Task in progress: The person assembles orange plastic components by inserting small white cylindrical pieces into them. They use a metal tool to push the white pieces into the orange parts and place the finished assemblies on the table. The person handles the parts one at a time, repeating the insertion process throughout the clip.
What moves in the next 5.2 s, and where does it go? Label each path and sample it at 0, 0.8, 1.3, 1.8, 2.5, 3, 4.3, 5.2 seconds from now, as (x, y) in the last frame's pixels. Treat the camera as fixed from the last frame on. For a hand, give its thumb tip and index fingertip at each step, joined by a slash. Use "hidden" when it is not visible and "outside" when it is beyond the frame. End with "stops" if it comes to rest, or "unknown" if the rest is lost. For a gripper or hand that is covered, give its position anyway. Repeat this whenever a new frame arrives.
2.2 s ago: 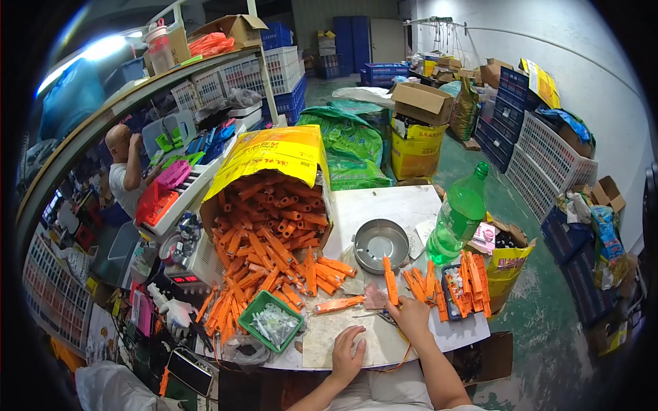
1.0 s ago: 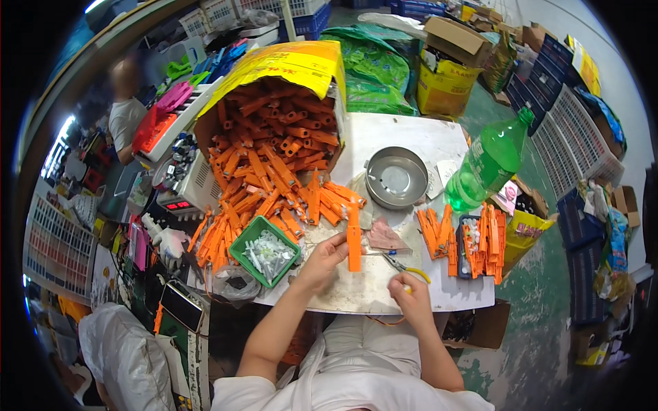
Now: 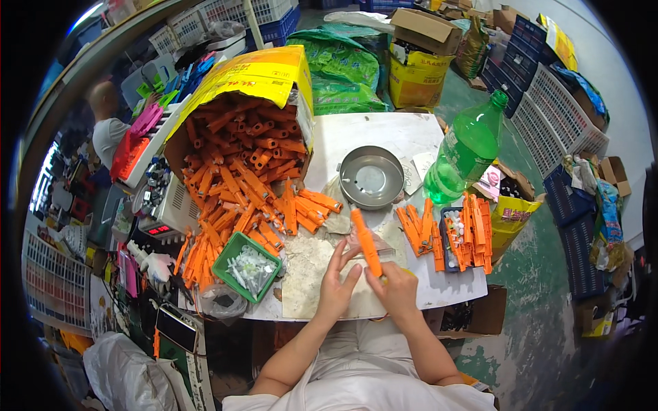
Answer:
orange plastic housing: (366, 242) (357, 253) (355, 255) (329, 260) (338, 289) (343, 294) stops
small blue-handled screwdriver: (369, 254) (369, 254) (369, 254) (369, 254) (385, 265) (373, 275) (378, 287) (375, 301)
red and yellow test wire: hidden hidden hidden (390, 343) (374, 327) stops
left hand: (360, 266)/(347, 243) (364, 263)/(360, 245) (361, 265)/(357, 246) (335, 265)/(335, 249) (344, 294)/(349, 278) (348, 302)/(355, 283) (348, 299)/(354, 284) (351, 305)/(356, 288)
right hand: (367, 274)/(378, 271) (360, 284)/(373, 282) (359, 285)/(371, 284) (412, 315)/(416, 310) (395, 268)/(391, 263) (388, 285)/(386, 275) (391, 298)/(388, 288) (390, 309)/(384, 306)

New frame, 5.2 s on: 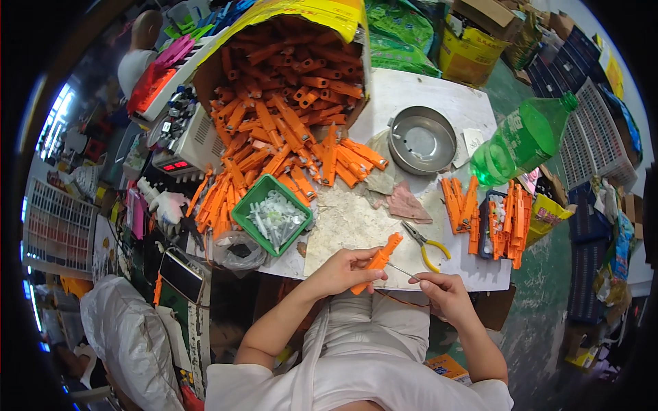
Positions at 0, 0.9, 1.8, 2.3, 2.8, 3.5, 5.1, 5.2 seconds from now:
orange plastic housing: (377, 263) (376, 256) (389, 268) (389, 251) (368, 234) stops
small blue-handled screwdriver: (407, 273) (401, 282) (433, 233) (412, 243) (407, 247) (413, 252) (411, 261) (409, 262)
left hand: (381, 273)/(387, 255) (377, 259)/(386, 246) (385, 260)/(403, 256) (387, 259)/(390, 233) (367, 245)/(372, 222) (359, 242)/(369, 222) (360, 253)/(365, 230) (362, 254)/(366, 231)
right hand: (420, 285)/(413, 279) (411, 290)/(404, 286) (425, 241)/(414, 245) (420, 233)/(404, 238) (415, 265)/(418, 249) (417, 266)/(420, 252) (415, 272)/(411, 260) (414, 274)/(409, 261)

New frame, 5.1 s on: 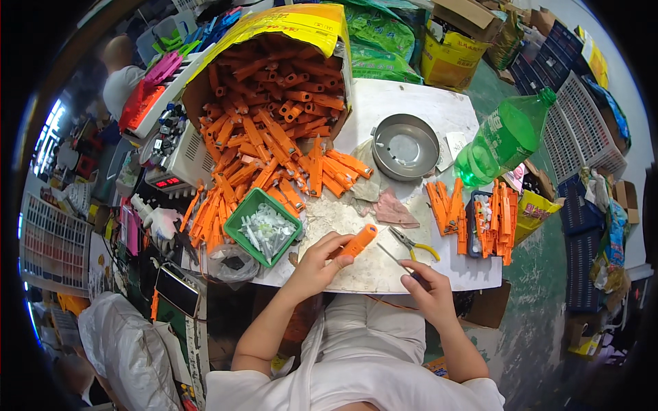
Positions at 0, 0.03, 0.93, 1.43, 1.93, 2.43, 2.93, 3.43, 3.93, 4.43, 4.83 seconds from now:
orange plastic housing: (356, 244) (356, 243) (361, 261) (357, 251) (363, 259) (365, 254) (358, 251) (337, 246) (345, 248) stops
small blue-handled screwdriver: (400, 264) (398, 265) (391, 273) (384, 278) (387, 283) (391, 289) (386, 285) (400, 228) stops
left hand: (350, 260)/(354, 237) (352, 261)/(354, 238) (363, 273)/(366, 252) (362, 257)/(365, 242) (367, 263)/(368, 249) (370, 259)/(372, 243) (362, 253)/(365, 241) (338, 248)/(341, 231) (343, 250)/(349, 235) stops
right hand: (405, 275)/(400, 264) (403, 277)/(398, 265) (406, 277)/(393, 285) (396, 290)/(392, 284) (400, 290)/(393, 291) (402, 297)/(398, 293) (400, 299)/(399, 290) (486, 255)/(457, 249) (590, 352)/(562, 272) (582, 323)/(525, 305) (595, 289)/(553, 290)

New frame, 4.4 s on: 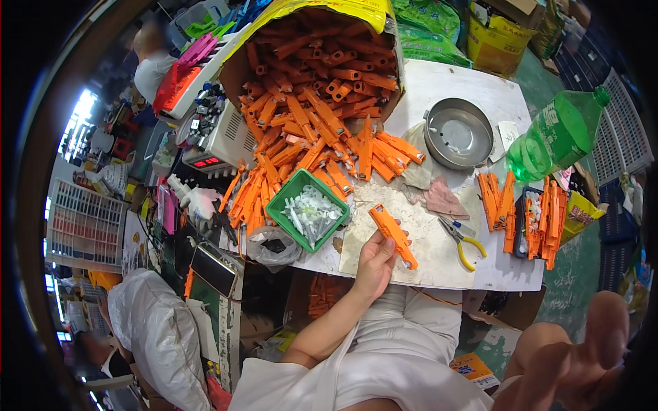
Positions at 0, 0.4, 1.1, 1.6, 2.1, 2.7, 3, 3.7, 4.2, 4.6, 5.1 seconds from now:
orange plastic housing: (393, 236) (393, 236) (400, 238) (402, 255) (398, 253) (403, 252) stops
orange plastic cover half: hidden hidden hidden (408, 242) (421, 228) stops
left hand: (391, 239)/(399, 224) (393, 238)/(400, 222) (400, 247)/(399, 224) (364, 255)/(355, 234) (384, 258)/(389, 245) (392, 255)/(395, 244) (392, 253)/(393, 245) (434, 273)/(438, 266) (527, 238)/(532, 218) (306, 199)/(304, 188) (315, 198)/(312, 191)

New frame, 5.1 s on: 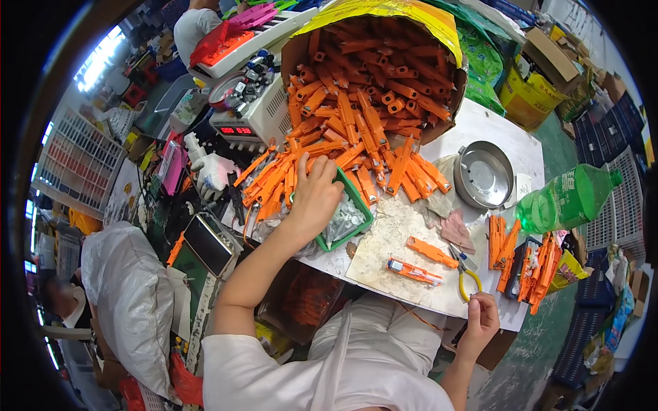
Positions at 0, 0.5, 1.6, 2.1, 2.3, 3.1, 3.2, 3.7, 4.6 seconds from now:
small white cylindrical piece: hidden hidden hidden hidden hidden (414, 285) (427, 288) (428, 291) (427, 298)
left hand: (339, 197)/(338, 190) (346, 212)/(345, 205) (337, 199)/(334, 193) (332, 203)/(331, 198) (333, 203)/(331, 199) (405, 278)/(408, 277) (416, 284)/(421, 287) (422, 286)/(425, 293) (418, 297)/(423, 302)
right hand: (472, 301)/(472, 301) (462, 294)/(463, 294) (458, 292)/(459, 293) (457, 293)/(458, 294) (455, 293)/(456, 294) (443, 294)/(443, 289) (438, 292)/(440, 287) (434, 292)/(438, 288) (432, 297)/(431, 288)

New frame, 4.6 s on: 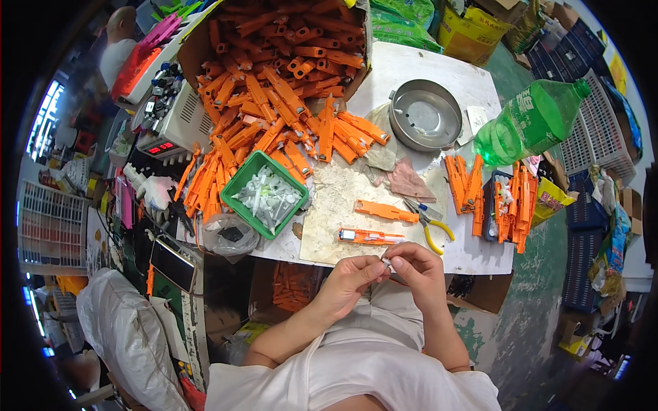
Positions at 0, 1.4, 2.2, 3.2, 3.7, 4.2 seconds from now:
orange plastic housing: (371, 236) (370, 237) (365, 240) (365, 239) (386, 249) (391, 260)
orange plastic cover half: (387, 212) (381, 207) (365, 236) (365, 236) hidden hidden
left hand: (378, 265)/(386, 269) (361, 263)/(359, 240) (353, 244)/(356, 230) (353, 245)/(356, 231) (360, 266)/(355, 247) (383, 265)/(383, 254)
right hand: (393, 261)/(389, 252) (389, 216)/(389, 201) (375, 248)/(374, 232) (378, 243)/(391, 230) (414, 247)/(407, 239) (402, 260)/(397, 254)

